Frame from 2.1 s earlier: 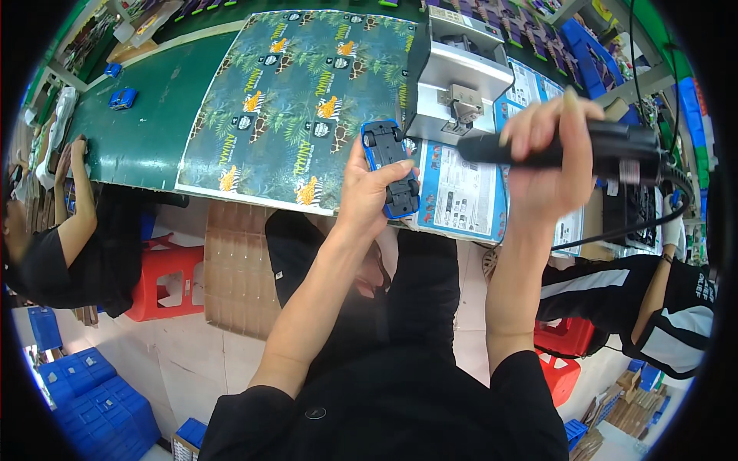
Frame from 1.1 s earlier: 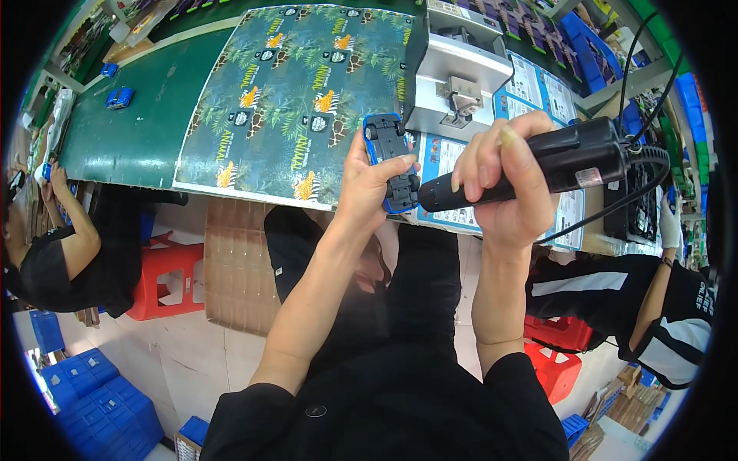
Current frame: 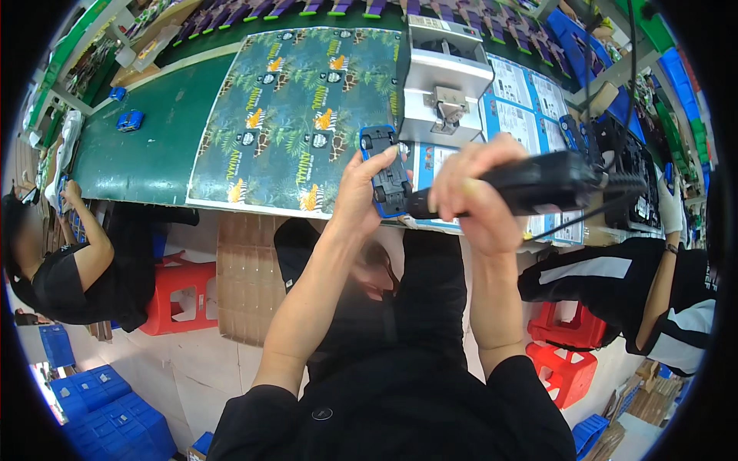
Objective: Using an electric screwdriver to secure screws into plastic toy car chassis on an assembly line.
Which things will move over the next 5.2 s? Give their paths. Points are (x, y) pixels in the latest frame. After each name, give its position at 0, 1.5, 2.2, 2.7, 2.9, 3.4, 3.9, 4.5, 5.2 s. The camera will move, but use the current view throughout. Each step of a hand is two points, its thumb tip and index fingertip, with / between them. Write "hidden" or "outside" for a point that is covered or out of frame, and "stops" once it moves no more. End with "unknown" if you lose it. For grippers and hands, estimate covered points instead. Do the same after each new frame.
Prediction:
black electric screwdriver: (513, 188) (497, 213) (556, 226) (548, 176) (571, 165) (604, 169) (535, 82) (548, 130) (488, 166)
blue toy car: (386, 172) (137, 123) stops
blue toy car: hidden hidden (489, 86) (359, 180) (369, 182) (390, 199) (397, 196) (402, 199) (401, 205)
left hand: (395, 154)/(391, 143) (539, 119)/(529, 93) (488, 49)/(499, 64) (345, 135)/(362, 143) (360, 135)/(379, 153) (397, 159)/(401, 169) (408, 168)/(406, 164) (415, 171)/(411, 166) (414, 181)/(412, 171)
right hand: (465, 188)/(474, 173) (481, 233)/(482, 209) (537, 252)/(538, 240) (521, 185)/(524, 193) (545, 160)/(544, 177) (584, 137)/(585, 138) (486, 54)/(499, 60) (522, 93)/(523, 100) (442, 146)/(466, 148)

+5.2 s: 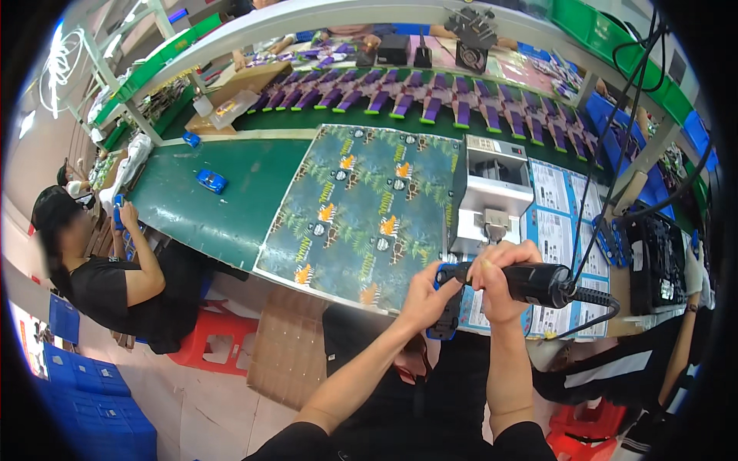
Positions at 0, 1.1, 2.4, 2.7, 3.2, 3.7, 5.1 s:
black electric screwdriver: (517, 280) (559, 213) (490, 294) (490, 307) (512, 320) (535, 288) (587, 337)
blue toy car: (445, 302) (409, 272) (424, 271) (425, 273) (421, 274) (358, 233) (188, 183)
left hand: (459, 282)/(458, 273) (420, 269)/(412, 246) (430, 259)/(424, 246) (431, 260)/(427, 249) (412, 249)/(427, 249) (361, 273)/(364, 223) (606, 225)/(593, 213)
right hand: (483, 264)/(501, 265) (528, 189)/(538, 197) (423, 305)/(452, 292) (424, 316)/(451, 302) (489, 329)/(497, 304) (508, 278)/(521, 273) (561, 346)/(569, 333)

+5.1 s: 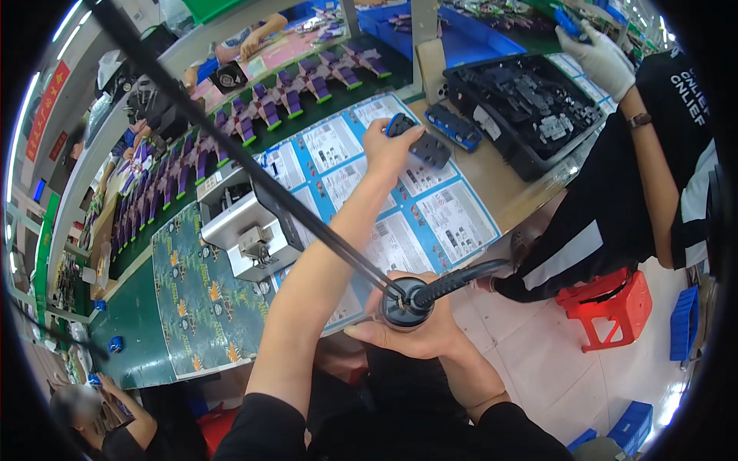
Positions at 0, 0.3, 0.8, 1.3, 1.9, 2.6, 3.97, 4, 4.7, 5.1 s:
black electric screwdriver: (406, 303) (418, 285) (254, 229) (214, 216) (208, 301) (217, 304) (212, 307) (208, 313) (208, 323) (214, 325)
blue toy car: (417, 141) (243, 222) (233, 341) (227, 341) (225, 343) (230, 343) (202, 337) stops
left hand: (419, 131)/(401, 130) (217, 187)/(233, 181) (230, 304)/(246, 304) (245, 310)/(247, 304) (247, 305)/(249, 300) (260, 308)/(259, 300) (237, 308)/(227, 293) (238, 308)/(226, 294) (233, 302)/(234, 291) (233, 300)/(234, 291)
right hand: (356, 340)/(370, 315) (367, 301)/(382, 294) (218, 222)/(233, 213) (190, 227)/(206, 229) (187, 289)/(194, 282) (195, 308)/(207, 299) (190, 303)/(204, 296) (190, 312)/(202, 302) (195, 343)/(206, 330) (199, 347)/(208, 334)

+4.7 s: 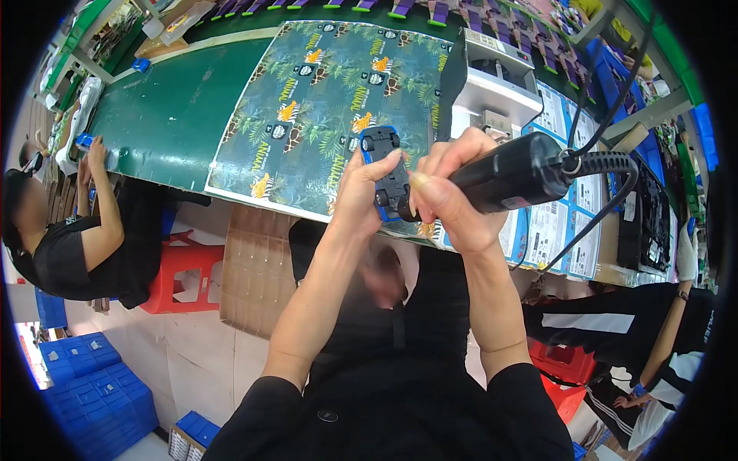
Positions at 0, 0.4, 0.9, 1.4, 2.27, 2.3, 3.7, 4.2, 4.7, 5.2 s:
black electric screwdriver: (490, 180) (490, 187) (510, 179) (517, 156) (558, 202) (556, 201) (640, 225) (565, 107) (588, 191) (558, 202)
blue toy car: (386, 173) (386, 174) (387, 185) (456, 216) (171, 101) (171, 101) (171, 101) (171, 101) hidden hidden
blue toy car: hidden hidden hidden hidden hidden hidden (475, 239) (434, 230) (425, 231) (425, 232)
left hand: (392, 154)/(389, 143) (392, 152)/(389, 143) (380, 149)/(392, 150) (404, 128)/(451, 157) (345, 173)/(351, 131) (373, 173)/(385, 134) (383, 158)/(411, 173) (419, 179)/(425, 195) (436, 197)/(437, 194) (443, 200)/(445, 200)
right hand: (416, 182)/(448, 179) (405, 190)/(440, 183) (457, 170)/(461, 163) (476, 132)/(488, 127) (538, 180)/(547, 178) (535, 181)/(546, 178) (633, 192)/(636, 190) (526, 73)/(531, 88) (581, 151)/(577, 153) (535, 166)/(540, 166)

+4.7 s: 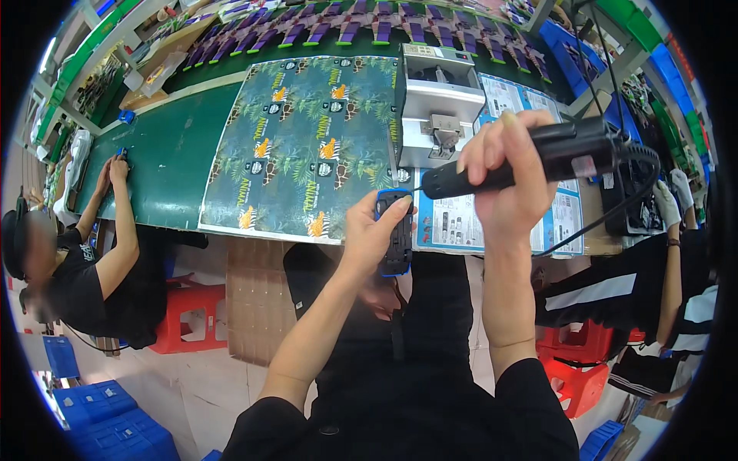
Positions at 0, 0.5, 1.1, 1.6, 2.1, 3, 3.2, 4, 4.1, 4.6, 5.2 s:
black electric screwdriver: (525, 159) (499, 177) (485, 188) (526, 139) (471, 81) (435, 188) (435, 186) (503, 89) (484, 77) (480, 188) (447, 192)
blue toy car: (394, 233) (388, 231) (388, 228) (344, 210) (338, 208) (341, 204) (340, 201) (375, 194) (372, 197) (363, 202) (360, 196)
left hand: (405, 202)/(407, 200) (411, 203)/(414, 204) (416, 211)/(415, 209) (363, 173)/(367, 170) (370, 192)/(358, 173) (374, 186)/(362, 169) (374, 183)/(363, 169) (376, 188)/(365, 172) (371, 189)/(361, 173) (378, 186)/(365, 170) (378, 184)/(367, 165)
right hand: (506, 124)/(507, 128) (467, 149)/(476, 149) (433, 175)/(458, 174) (506, 109)/(513, 111) (432, 55)/(448, 73) (378, 196)/(404, 190) (370, 203)/(398, 191) (453, 72)/(466, 79) (440, 64)/(454, 87) (435, 178)/(443, 174) (364, 223)/(394, 204)

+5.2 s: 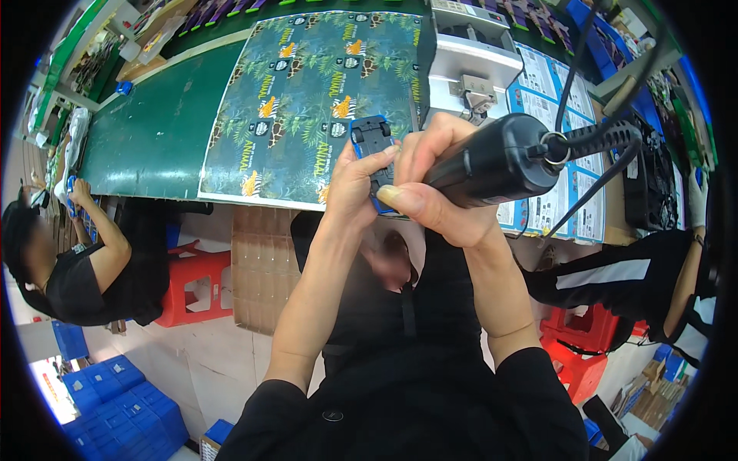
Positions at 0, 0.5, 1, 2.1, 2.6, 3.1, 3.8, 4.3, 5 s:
black electric screwdriver: (484, 165) (493, 180) (549, 154) (565, 221) (610, 232) (622, 216) (539, 50) (527, 130) (497, 138)
blue toy car: (378, 164) (380, 165) (407, 141) (122, 81) stops
blue toy car: (614, 142) (614, 142) (614, 142) (614, 142) (604, 139) (441, 130) (377, 176) (390, 184) (396, 188)
left hand: (395, 148)/(383, 127) (365, 130)/(381, 128) (430, 168)/(419, 119) (567, 125)/(572, 115) (601, 138)/(583, 112) (418, 89)/(427, 98) (379, 147)/(386, 148) (403, 152)/(403, 149) (414, 158)/(411, 158)
right hand: (384, 197)/(420, 175) (402, 203)/(435, 186) (514, 133)/(527, 139) (536, 247)/(541, 224) (597, 245)/(598, 231) (630, 198)/(627, 196) (495, 19)/(509, 40) (515, 93)/(518, 90) (438, 118)/(472, 120)

